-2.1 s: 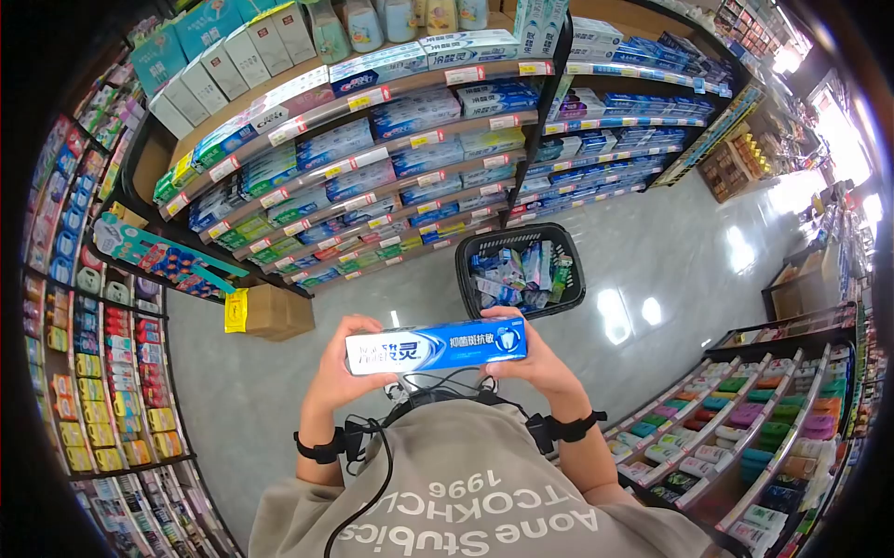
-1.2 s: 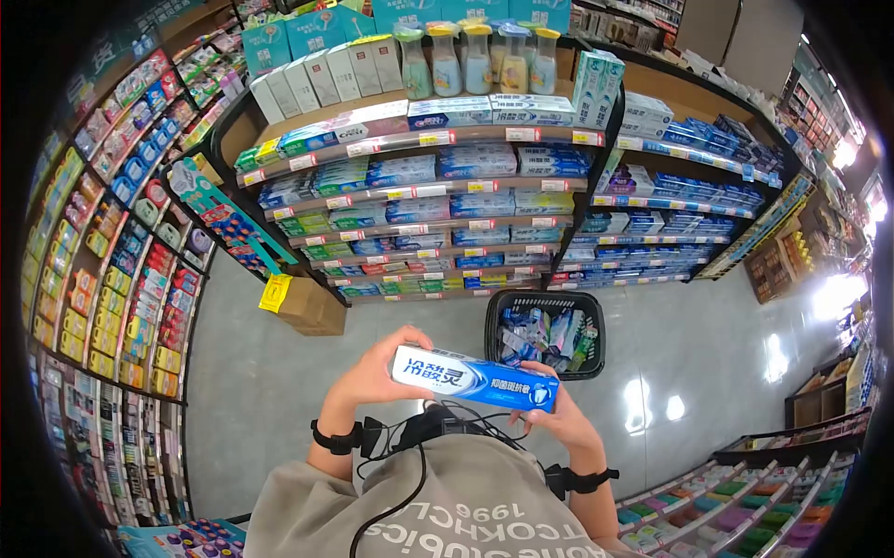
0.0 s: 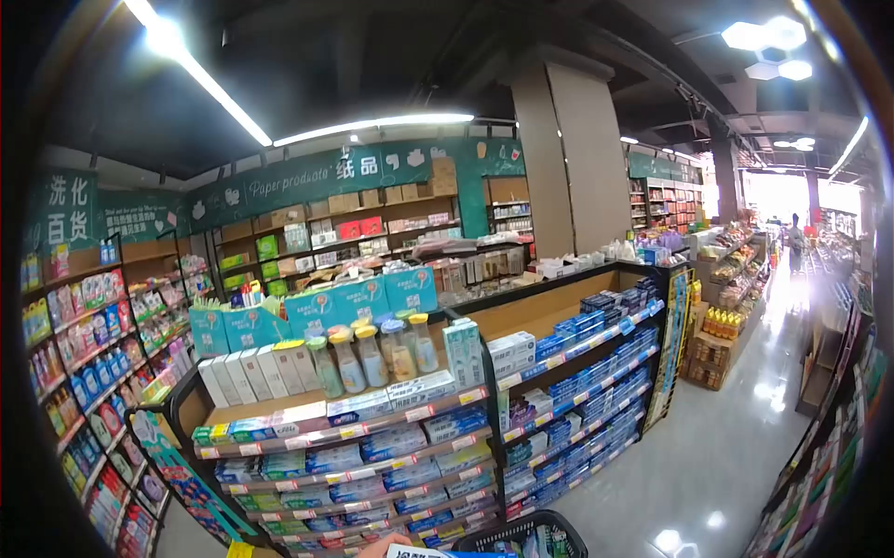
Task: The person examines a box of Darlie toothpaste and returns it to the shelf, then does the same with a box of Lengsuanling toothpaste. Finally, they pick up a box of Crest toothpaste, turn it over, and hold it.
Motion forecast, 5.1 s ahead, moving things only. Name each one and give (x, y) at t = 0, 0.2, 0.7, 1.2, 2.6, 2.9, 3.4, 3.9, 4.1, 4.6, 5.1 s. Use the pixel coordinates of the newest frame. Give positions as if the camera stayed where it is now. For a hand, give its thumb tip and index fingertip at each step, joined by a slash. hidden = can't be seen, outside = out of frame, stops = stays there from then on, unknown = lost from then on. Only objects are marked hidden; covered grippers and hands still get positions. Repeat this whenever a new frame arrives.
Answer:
blue and white Lengsuanling toothpaste box: outside outside outside (432, 545) (304, 502) (305, 503) (318, 505) (357, 507) (389, 514) (439, 527) outside

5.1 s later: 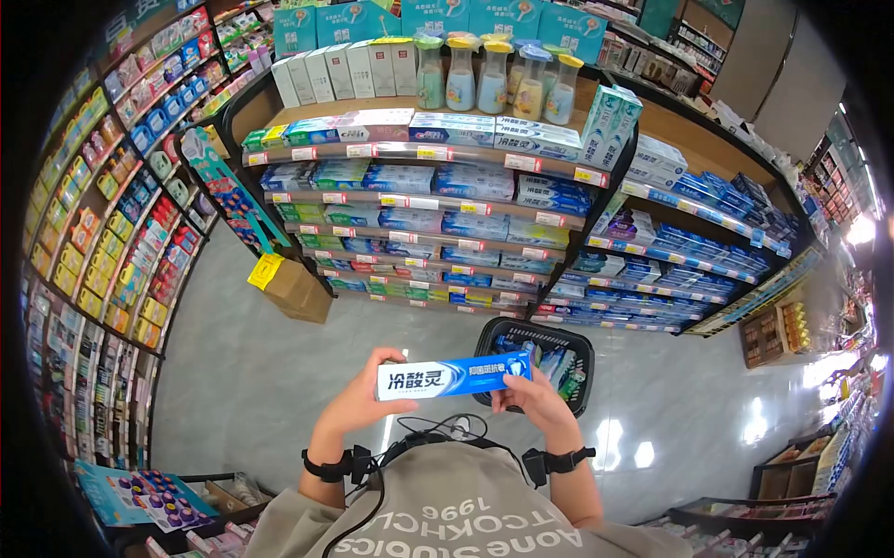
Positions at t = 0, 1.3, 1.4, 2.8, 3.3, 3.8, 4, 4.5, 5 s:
blue and white Lengsuanling toothpaste box: (455, 377) (551, 445) (579, 435) (637, 405) (643, 418) (643, 421) (643, 426) (657, 435) (663, 432)
left hand: (416, 409)/(403, 361) (509, 463)/(496, 427) (541, 451)/(529, 417) (610, 440)/(595, 400) (616, 417)/(611, 407) (614, 417)/(609, 411) (615, 428)/(608, 407) (635, 453)/(607, 394) (633, 459)/(634, 422)
right hand: (505, 378)/(499, 373) (595, 454)/(589, 431) (619, 445)/(613, 418) (669, 413)/(658, 383) (676, 414)/(656, 411) (676, 418)/(662, 424) (674, 432)/(662, 418) (670, 459)/(672, 409) (678, 449)/(702, 382)

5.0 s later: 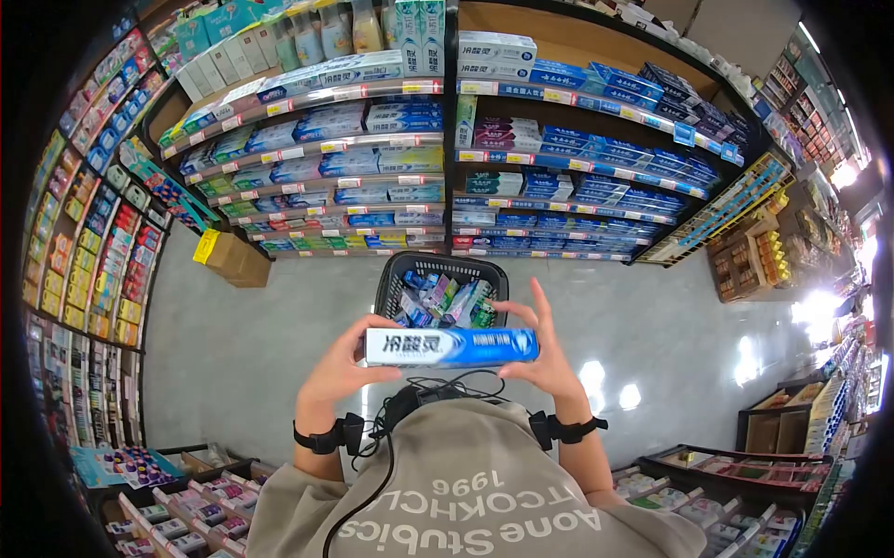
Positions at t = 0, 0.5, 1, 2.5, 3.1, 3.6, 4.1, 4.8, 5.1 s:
blue and white Lengsuanling toothpaste box: (451, 346) (443, 353) (427, 348) (422, 342) (426, 370) (429, 377) (437, 373) (454, 343) (464, 381)
left hand: (399, 375)/(397, 327) (393, 393)/(384, 338) (377, 374)/(371, 336) (364, 352)/(362, 321) (389, 362)/(402, 350) (404, 394)/(407, 349) (409, 396)/(405, 349) (405, 366)/(403, 328) (464, 404)/(465, 361)
right hand: (491, 376)/(529, 282) (488, 374)/(493, 327) (480, 372)/(478, 315) (480, 377)/(476, 302) (435, 393)/(426, 342) (439, 391)/(433, 345) (460, 387)/(451, 345) (495, 350)/(500, 321) (472, 371)/(469, 346)

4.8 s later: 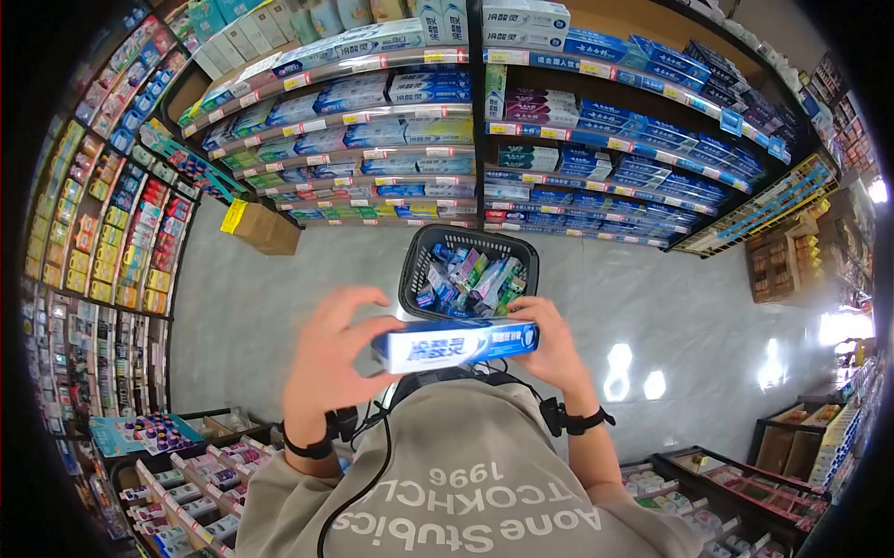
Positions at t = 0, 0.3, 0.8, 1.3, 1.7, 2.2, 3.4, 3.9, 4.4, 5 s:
blue and white Lengsuanling toothpaste box: (458, 343) (470, 382) (467, 388) (418, 313) (390, 293) (345, 262) (372, 155) (407, 102) (430, 96) (434, 98)
left hand: (400, 368)/(397, 331) (460, 413)/(462, 371) (463, 419)/(459, 374) (360, 331)/(342, 278) (335, 289)/(335, 265) (285, 264)/(288, 231) (333, 149)/(331, 128) (358, 102)/(364, 86) (380, 93)/(388, 84) (391, 92)/(396, 88)
right hand: (507, 349)/(513, 320) (482, 367)/(481, 341) (468, 375)/(465, 349) (484, 324)/(491, 284) (439, 286)/(447, 266) (362, 258)/(384, 239) (389, 166)/(411, 153) (402, 99)/(435, 89) (436, 88)/(465, 74) (439, 88)/(468, 78)

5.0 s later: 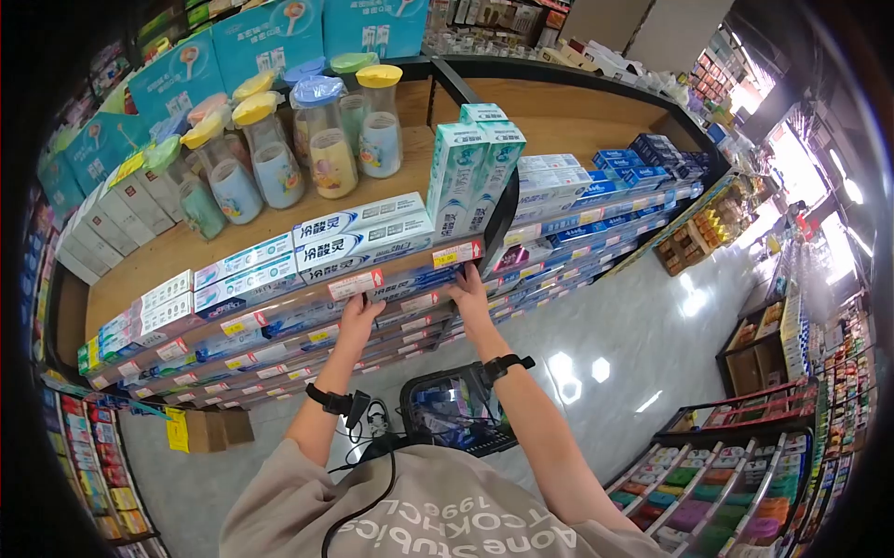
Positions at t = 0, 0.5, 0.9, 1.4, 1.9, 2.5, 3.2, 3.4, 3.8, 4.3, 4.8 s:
green Darlie toothpaste box: hidden hidden hidden hidden hidden (513, 388) (513, 388) (524, 388) (523, 393) (543, 432) (482, 487)
left hand: (383, 304)/(375, 288) (366, 297)/(366, 293) (362, 293)/(360, 287) (361, 293)/(357, 289) (360, 291)/(359, 288) (356, 321)/(358, 313) (432, 381)/(432, 382) (419, 390)/(418, 393) (432, 388)/(430, 391) (513, 386)/(510, 378) unknown
right hand: (447, 289)/(464, 258) (452, 292)/(468, 265) (454, 296)/(466, 273) (496, 364)/(491, 354) (500, 382)/(495, 375) (511, 395)/(506, 391) (504, 426)/(509, 422) (518, 407)/(519, 399) (518, 406)/(518, 403) (545, 429)/(547, 431) unknown

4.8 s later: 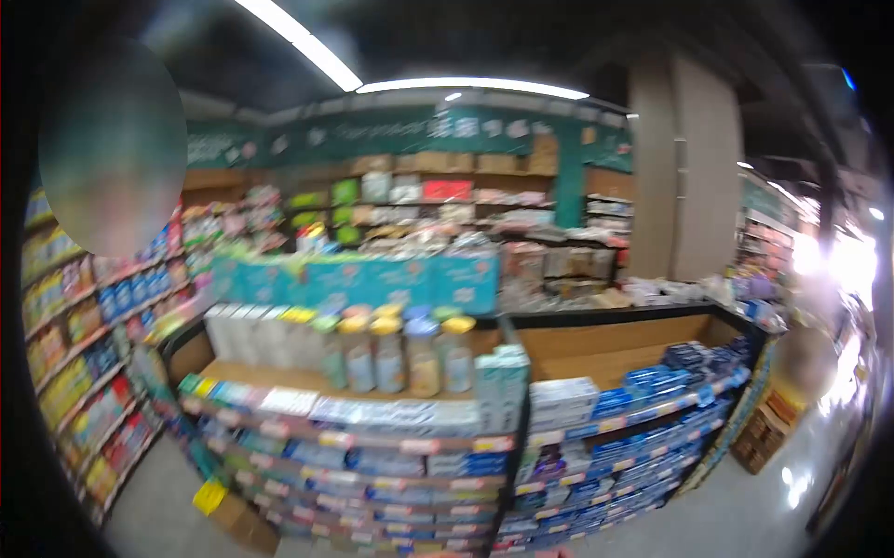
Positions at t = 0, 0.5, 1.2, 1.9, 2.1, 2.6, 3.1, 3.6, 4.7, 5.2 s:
green Darlie toothpaste box: outside outside outside (218, 531) (208, 523) (185, 506) (166, 490) (132, 476) (123, 480) (123, 483)

